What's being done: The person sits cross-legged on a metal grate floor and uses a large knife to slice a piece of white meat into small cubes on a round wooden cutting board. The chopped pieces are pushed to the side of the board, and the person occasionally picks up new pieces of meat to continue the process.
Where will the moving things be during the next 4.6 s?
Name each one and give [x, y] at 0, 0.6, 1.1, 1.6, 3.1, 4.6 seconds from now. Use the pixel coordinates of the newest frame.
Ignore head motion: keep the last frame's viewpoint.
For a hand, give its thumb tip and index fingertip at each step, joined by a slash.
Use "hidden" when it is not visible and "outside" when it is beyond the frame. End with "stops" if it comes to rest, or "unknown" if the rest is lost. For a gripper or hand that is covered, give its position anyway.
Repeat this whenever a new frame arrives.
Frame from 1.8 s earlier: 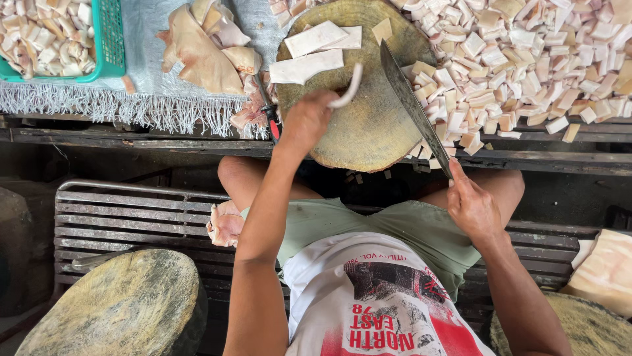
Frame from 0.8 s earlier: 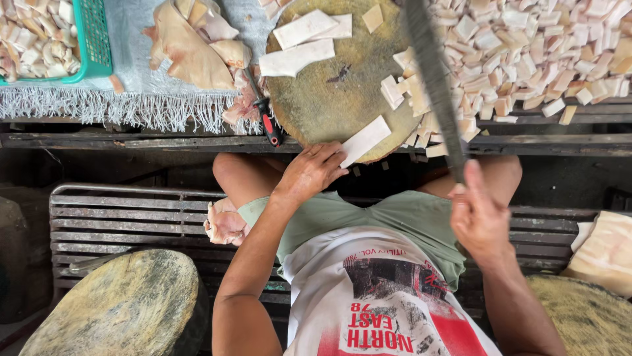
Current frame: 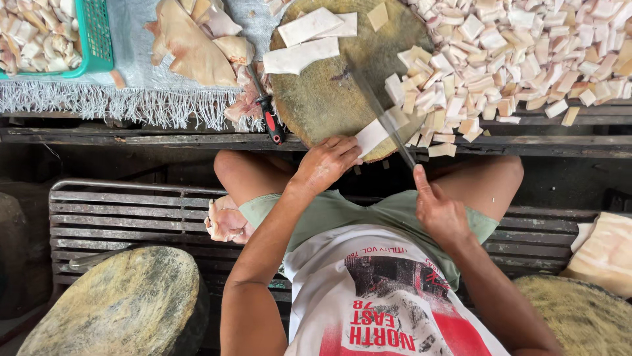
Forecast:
large knife: [387, 127] [388, 131] [382, 135] [381, 167] [400, 132] [383, 135]
white pork skin strip: [373, 134] [367, 140] [362, 143] hidden hidden hidden
white pork skin strip: [301, 55] [301, 55] [301, 55] [304, 62] [363, 143] [371, 137]
left hand: [357, 164]/[357, 152] [360, 161]/[358, 150] [360, 163]/[352, 152] [291, 88]/[281, 60] [344, 150]/[343, 139] [362, 145]/[355, 139]
right hand: [426, 200]/[423, 171] [428, 201]/[426, 169] [425, 201]/[423, 171] [434, 218]/[424, 191] [435, 200]/[434, 169] [423, 207]/[420, 176]

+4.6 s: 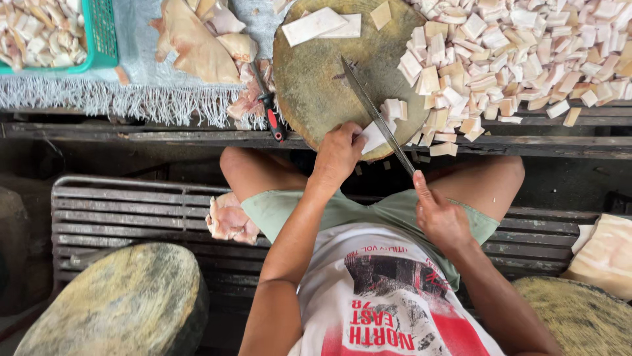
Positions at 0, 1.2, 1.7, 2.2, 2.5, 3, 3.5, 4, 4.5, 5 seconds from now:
large knife: [385, 133] [403, 135] [396, 130] [414, 112] [434, 109] [399, 130] [392, 133] [384, 137] [379, 141] [390, 149]
white pork skin strip: [313, 26] [313, 26] [317, 26] [365, 85] [375, 130] [370, 133] [367, 136] [362, 138] [356, 139] hidden
white pork skin strip: [346, 27] [346, 27] [346, 27] [346, 27] [346, 27] [346, 27] [346, 27] [346, 27] [346, 27] [328, 39]
left hand: [364, 143]/[358, 138] [331, 124]/[328, 116] [303, 49]/[294, 22] [343, 100]/[343, 87] [365, 149]/[359, 126] [357, 151]/[355, 128] [362, 151]/[357, 136] [363, 153]/[356, 144] [352, 153]/[349, 142] [327, 63]/[304, 31]
right hand: [424, 206]/[421, 174] [436, 205]/[438, 174] [438, 191]/[434, 163] [445, 170]/[445, 143] [456, 181]/[463, 149] [436, 198]/[435, 167] [427, 197]/[428, 168] [425, 204]/[422, 170] [420, 204]/[415, 174] [434, 205]/[429, 178]

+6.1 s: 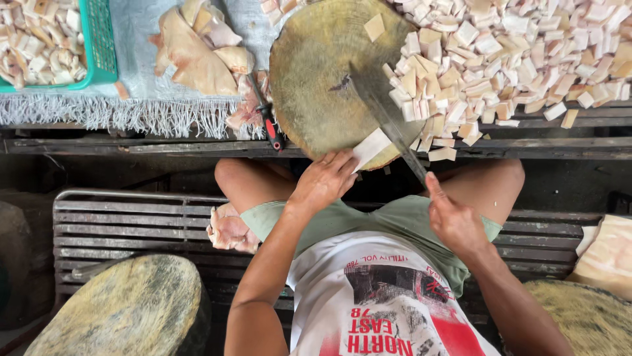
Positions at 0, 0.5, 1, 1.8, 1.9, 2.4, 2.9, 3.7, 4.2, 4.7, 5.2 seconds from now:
large knife: [397, 138] [388, 139] [383, 145] [394, 157] [386, 175] [448, 60] [355, 94] stops
heap of chopped pork skin cubes: [479, 61] [479, 61] [479, 61] [479, 61] [479, 61] [479, 61] [479, 61] [472, 12] outside outside outside
left hand: [353, 179]/[354, 159] [361, 174]/[357, 156] [363, 169]/[362, 152] [349, 169]/[337, 163] [340, 168]/[328, 166] [401, 129]/[406, 104] [395, 126]/[396, 90] [449, 51]/outside outside outside [375, 91]/[371, 63]
right hand: [433, 200]/[429, 172] [429, 205]/[422, 176] [425, 208]/[422, 180] [443, 228]/[441, 199] [442, 234]/[436, 206] [468, 123]/[471, 90] [433, 133]/[452, 110] [430, 61]/[466, 24] outside unknown

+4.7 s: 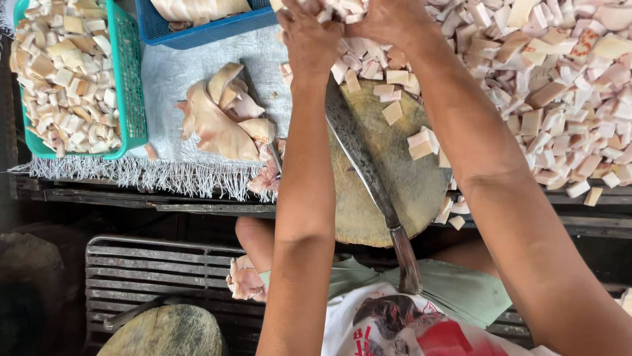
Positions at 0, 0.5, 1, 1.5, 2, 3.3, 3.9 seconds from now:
large knife: [371, 183] [371, 183] [371, 183] [371, 183] [371, 191] [327, 156] [429, 226]
large pork skin piece: [215, 126] [215, 126] [215, 126] [215, 126] [215, 126] [274, 167] [361, 171]
heap of chopped pork skin cubes: [348, 15] [422, 72] [433, 73] [512, 148] stops
left hand: [339, 25]/outside [388, 201]/[384, 179] [382, 226]/[381, 209] [371, 216]/[373, 200] [292, 172]/[286, 158] [241, 213]/[252, 168] [366, 210]/[352, 192]

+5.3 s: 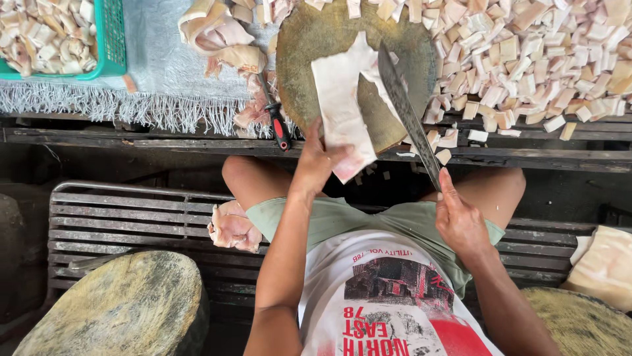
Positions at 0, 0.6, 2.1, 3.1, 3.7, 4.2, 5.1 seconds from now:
large knife: [417, 133] [384, 96] [395, 118] [465, 112] [453, 117] [366, 140] [420, 123]
large pork skin piece: [342, 104] [346, 130] [325, 110] [293, 38] [316, 43] stops
ragged pork skin trimming: hidden hidden [400, 96] [400, 96] [392, 99] [359, 129] [370, 132]
left hand: [351, 149]/[328, 114] [361, 173]/[329, 143] [314, 105]/[298, 70] [356, 66]/[355, 50] [370, 92]/[360, 86] [332, 155]/[321, 143] [353, 143]/[352, 129]
right hand: [441, 202]/[443, 168] [415, 165]/[420, 133] [424, 174]/[426, 140] [459, 173]/[477, 144] [452, 173]/[467, 144] [407, 203]/[404, 171] [443, 186]/[445, 155]

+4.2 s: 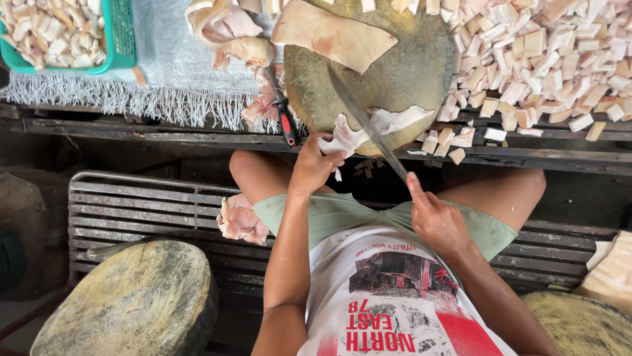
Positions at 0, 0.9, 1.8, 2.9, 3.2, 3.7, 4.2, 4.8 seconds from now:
large knife: [377, 138] [434, 122] [401, 111] [414, 107] [442, 110] [450, 114] [437, 113] [472, 118]
left hand: [342, 152]/[331, 139] [363, 140]/[363, 126] [366, 139]/[352, 127] [362, 147]/[355, 133] [357, 151]/[354, 134] [358, 147]/[355, 138] [359, 149]/[354, 140] [386, 96]/[387, 72]
right hand: [417, 204]/[415, 172] [455, 188]/[459, 155] [440, 189]/[443, 161] [441, 177]/[444, 145] [448, 196]/[458, 172] [451, 198]/[461, 176] [442, 201]/[453, 176] [472, 180]/[489, 147]

